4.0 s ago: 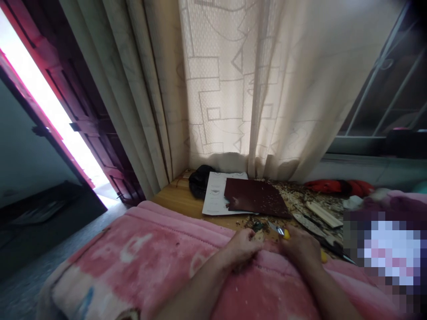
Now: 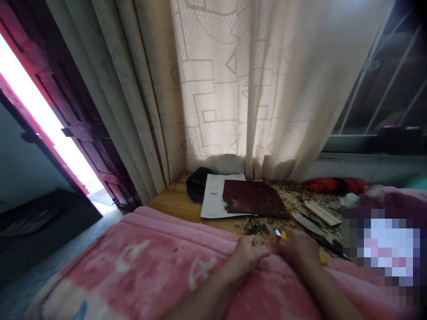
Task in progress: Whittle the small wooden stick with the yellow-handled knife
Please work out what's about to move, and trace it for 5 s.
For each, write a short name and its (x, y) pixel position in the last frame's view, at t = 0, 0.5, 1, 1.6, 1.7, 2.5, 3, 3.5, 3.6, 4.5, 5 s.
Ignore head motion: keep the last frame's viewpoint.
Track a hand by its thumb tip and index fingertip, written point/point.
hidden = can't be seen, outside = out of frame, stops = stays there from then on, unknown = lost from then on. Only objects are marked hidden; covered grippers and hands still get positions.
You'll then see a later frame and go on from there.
yellow-handled utility knife: (284, 235) (276, 244) (276, 246) (286, 234) (282, 234) (276, 246) (277, 246) (277, 246) (278, 245) (276, 245) (283, 238)
small wooden stick: (258, 241) (256, 240) (256, 242) (264, 248) (258, 239) (256, 243) (257, 243) (257, 243) (257, 243) (257, 241) (261, 244)
left hand: (271, 251)/(256, 250) (265, 249)/(262, 249) (266, 250)/(263, 249) (269, 259)/(259, 253) (266, 255)/(255, 250) (266, 254)/(262, 252) (266, 253)/(262, 252) (267, 254)/(263, 254) (267, 254)/(263, 253) (268, 254)/(264, 253) (265, 258)/(256, 253)
right hand: (280, 237)/(282, 238) (275, 243)/(274, 245) (276, 244)/(275, 246) (279, 236)/(280, 238) (282, 235)/(281, 235) (275, 245)/(276, 246) (275, 244)/(277, 246) (275, 244)/(276, 247) (275, 244)/(276, 247) (273, 245)/(275, 246) (285, 240)/(283, 239)

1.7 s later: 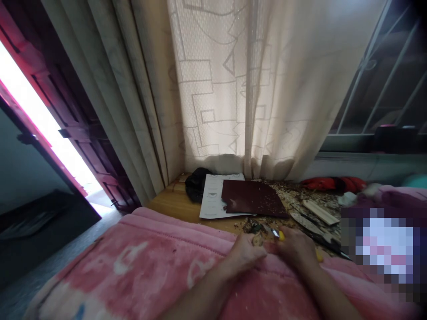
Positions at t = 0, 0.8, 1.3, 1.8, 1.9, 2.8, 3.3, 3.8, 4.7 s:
yellow-handled utility knife: (281, 235) (275, 246) (276, 246) (276, 246) (277, 246) (275, 245) (282, 238) (284, 239) (277, 246)
left hand: (265, 255)/(254, 251) (265, 254)/(261, 252) (265, 254)/(261, 253) (266, 254)/(263, 254) (266, 254)/(262, 254) (267, 254)/(263, 254) (264, 258)/(255, 253) (259, 256)/(255, 254) (266, 255)/(263, 253)
right hand: (280, 236)/(280, 235) (274, 245)/(275, 246) (274, 244)/(276, 247) (274, 245)/(275, 247) (274, 245)/(275, 247) (272, 245)/(274, 247) (284, 240)/(282, 240) (281, 239)/(283, 243) (273, 245)/(274, 247)

